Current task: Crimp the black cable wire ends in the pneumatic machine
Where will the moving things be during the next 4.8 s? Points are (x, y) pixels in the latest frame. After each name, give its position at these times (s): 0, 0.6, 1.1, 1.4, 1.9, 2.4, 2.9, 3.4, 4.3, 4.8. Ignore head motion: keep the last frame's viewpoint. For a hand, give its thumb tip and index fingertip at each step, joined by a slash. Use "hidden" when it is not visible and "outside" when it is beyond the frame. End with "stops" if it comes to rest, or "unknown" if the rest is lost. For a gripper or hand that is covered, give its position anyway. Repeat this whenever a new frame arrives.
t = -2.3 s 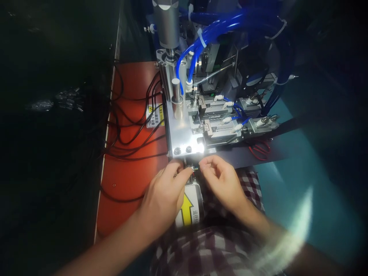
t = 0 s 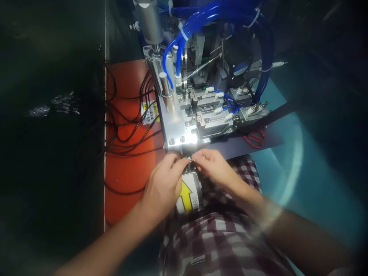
black cable with stripped end: (120, 193) (120, 194) (120, 195) (117, 199) (119, 198) (118, 198) (118, 185) (124, 180) (122, 154) (122, 154)
bunch of black cables: hidden hidden hidden hidden hidden hidden hidden (72, 171) (72, 171) (75, 179)
left hand: (178, 169)/(189, 162) (175, 169)/(187, 163) (178, 170)/(186, 163) (169, 175)/(181, 166) (175, 174)/(183, 164) (168, 176)/(178, 167) (129, 181)/(142, 172) (123, 188)/(141, 167) (16, 231)/(12, 215) (39, 237)/(45, 233)
right hand: (192, 158)/(196, 166) (193, 155)/(197, 163) (192, 155)/(196, 164) (192, 155)/(196, 164) (192, 156)/(197, 164) (192, 156)/(198, 166) (191, 158)/(197, 166) (224, 163)/(217, 170) (234, 184)/(229, 184) unknown

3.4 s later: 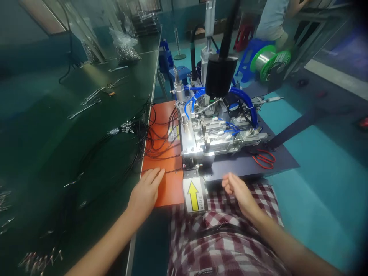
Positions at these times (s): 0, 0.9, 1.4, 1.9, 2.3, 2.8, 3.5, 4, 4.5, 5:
black cable with stripped end: (154, 172) (156, 156) stops
black cable with stripped end: hidden hidden hidden hidden hidden (133, 191) (148, 172) (152, 167) stops
bunch of black cables: (131, 165) (131, 165) (126, 170) (133, 164) (142, 174) stops
left hand: (153, 179)/(165, 167) (104, 187)/(102, 180) (105, 200)/(106, 200) (98, 179)/(98, 174) (119, 198)/(115, 196) (143, 204)/(137, 199) (188, 195)/(187, 199) (192, 180)/(196, 180) (193, 180)/(196, 180) (193, 177)/(193, 177)
right hand: (225, 170)/(222, 178) (231, 186)/(230, 189) unknown

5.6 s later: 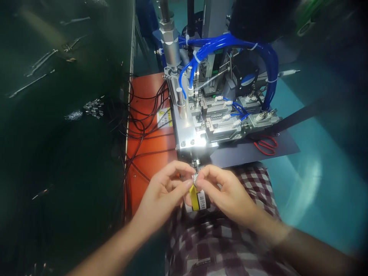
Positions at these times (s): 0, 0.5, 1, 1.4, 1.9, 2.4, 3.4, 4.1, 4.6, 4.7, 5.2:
left hand: (196, 180)/(195, 176) (195, 181)/(191, 178) (189, 172)/(189, 176) (190, 172)/(191, 170) (186, 168)/(184, 180) (186, 169)/(184, 181) (193, 176)/(188, 185) (186, 167)/(185, 176) (187, 168)/(185, 179) (187, 167)/(185, 179) (191, 173)/(190, 181)
right hand: (196, 180)/(198, 188) (199, 177)/(202, 186) (197, 172)/(197, 174) (190, 178)/(193, 186) (188, 181)/(189, 185) (189, 176)/(192, 178) (193, 171)/(193, 176) (189, 172)/(191, 176) (192, 171)/(192, 178) (191, 171)/(191, 176) (194, 170)/(194, 178)

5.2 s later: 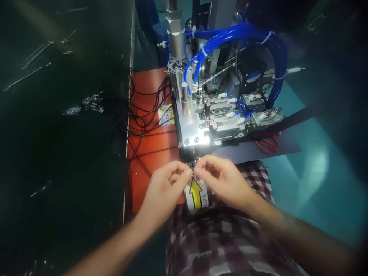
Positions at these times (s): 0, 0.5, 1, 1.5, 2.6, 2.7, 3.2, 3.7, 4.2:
black cable with stripped end: (141, 164) (142, 164) (144, 165) (146, 160) stops
left hand: (195, 171)/(193, 179) (197, 171)/(194, 178) (198, 169)/(194, 176) (192, 167)/(199, 162) stops
right hand: (197, 168)/(197, 176) (197, 167)/(197, 175) (200, 169)/(203, 177) (205, 157)/(210, 165) stops

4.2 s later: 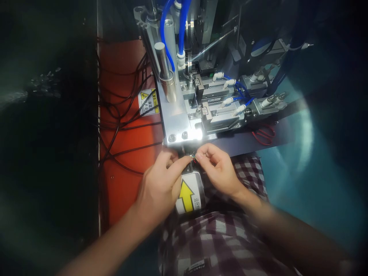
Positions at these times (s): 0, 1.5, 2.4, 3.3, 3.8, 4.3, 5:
right hand: (197, 155)/(200, 162) (196, 153)/(199, 162) (201, 151)/(201, 157) (198, 164)/(197, 170) (201, 162)/(200, 165) (197, 150)/(200, 163) (195, 150)/(200, 161)

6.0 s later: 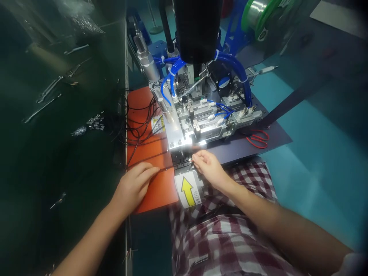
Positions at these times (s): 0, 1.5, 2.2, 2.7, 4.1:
black cable with stripped end: (139, 172) (126, 166) stops
black cable with stripped end: hidden (126, 189) (136, 186) (137, 193) (131, 175)
left hand: (151, 174)/(160, 172) (131, 184)/(127, 173) (137, 187)/(148, 180) (126, 203)/(137, 194) (172, 181)/(175, 179)
right hand: (191, 154)/(197, 163) (133, 244)/(140, 252) (180, 221)/(191, 230) (154, 250)/(153, 244) (185, 170)/(187, 173)

